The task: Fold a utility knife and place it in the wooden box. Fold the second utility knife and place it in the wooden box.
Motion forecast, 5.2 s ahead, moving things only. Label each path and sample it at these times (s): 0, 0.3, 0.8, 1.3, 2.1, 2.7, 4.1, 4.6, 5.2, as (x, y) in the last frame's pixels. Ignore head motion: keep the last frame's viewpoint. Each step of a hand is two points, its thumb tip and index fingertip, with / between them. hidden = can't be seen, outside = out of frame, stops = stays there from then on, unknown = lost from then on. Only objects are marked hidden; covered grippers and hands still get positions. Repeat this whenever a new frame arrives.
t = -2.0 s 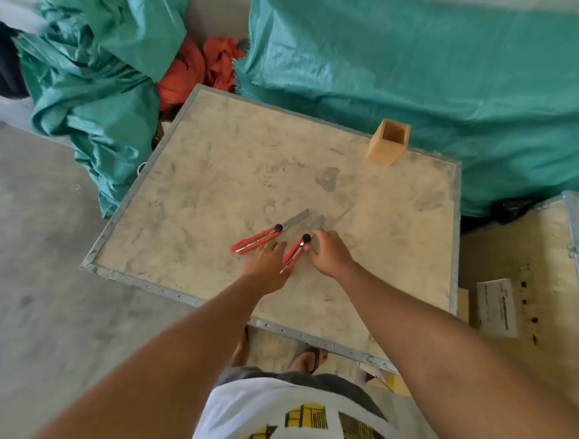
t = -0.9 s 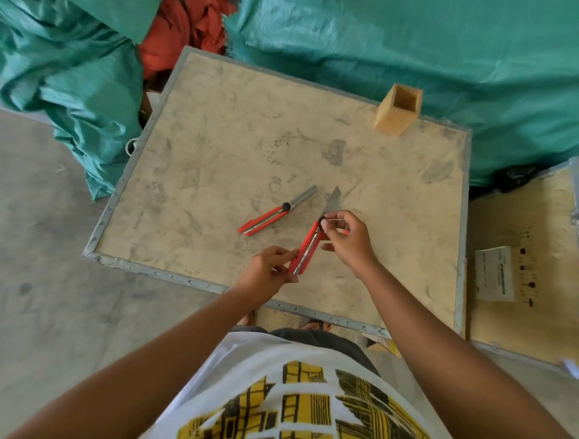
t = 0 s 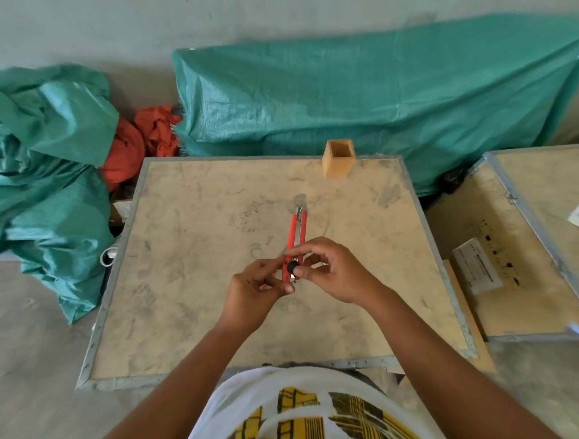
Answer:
red utility knife: (296, 246) (316, 240) (351, 222) (355, 148) (344, 141) stops
red utility knife: hidden (345, 286) (345, 286) (345, 286) (345, 286) (345, 286) (351, 264) (353, 248) (351, 234)
left hand: (292, 289)/(289, 255) (316, 285)/(315, 251) (360, 264)/(357, 232) (350, 180)/(350, 156) (347, 159)/(327, 134) (346, 164)/(329, 143) (358, 282)/(353, 256) (359, 267)/(355, 250) (360, 259)/(355, 237)
right hand: (295, 270)/(289, 256) (316, 268)/(311, 253) (361, 228)/(352, 216) (364, 148)/(360, 140) (351, 141)/(346, 135) (358, 159)/(357, 153) (351, 247)/(348, 240) (364, 244)/(356, 237) (367, 252)/(362, 243)

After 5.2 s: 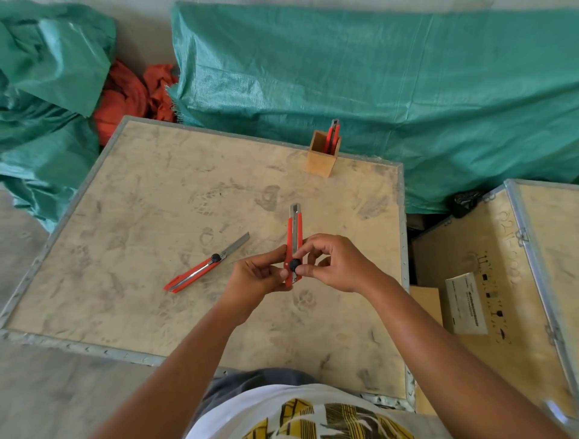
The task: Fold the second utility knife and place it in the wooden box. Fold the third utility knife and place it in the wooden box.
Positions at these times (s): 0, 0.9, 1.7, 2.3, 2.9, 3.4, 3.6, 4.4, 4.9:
red utility knife: (294, 244) (305, 235) (336, 125) (325, 140) (321, 135) stops
red utility knife: (194, 273) (194, 273) (194, 273) (194, 273) (194, 273) (188, 267) (184, 271) (123, 248) (156, 224)
left hand: (287, 276)/(290, 250) (299, 265)/(302, 240) (321, 147)/(318, 125) (321, 152)/(319, 138) (245, 207)/(238, 191) (186, 288)/(190, 266) (176, 290)/(190, 275) (134, 269)/(145, 248) (160, 251)/(167, 229)
right hand: (298, 270)/(295, 258) (309, 246)/(309, 232) (342, 126)/(342, 115) (335, 144)/(331, 130) (269, 211)/(269, 196) (210, 275)/(221, 253) (208, 268)/(219, 256) (160, 227)/(163, 211) (179, 251)/(174, 236)

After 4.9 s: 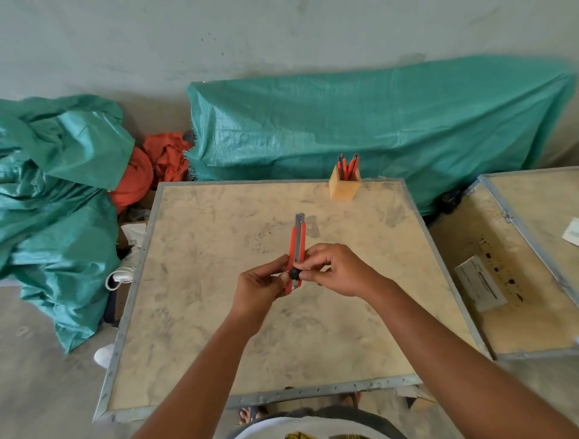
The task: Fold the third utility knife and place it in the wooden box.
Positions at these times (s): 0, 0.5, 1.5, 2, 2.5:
red utility knife: (297, 253) (376, 226) (379, 162) (360, 159) (363, 161)
left hand: (287, 278)/(293, 258) (362, 252)/(357, 233) (367, 183)/(366, 174) (346, 181)/(341, 169) (351, 175)/(344, 163)
right hand: (302, 275)/(294, 264) (373, 250)/(366, 236) (382, 164)/(378, 155) (361, 165)/(357, 159) (364, 169)/(363, 162)

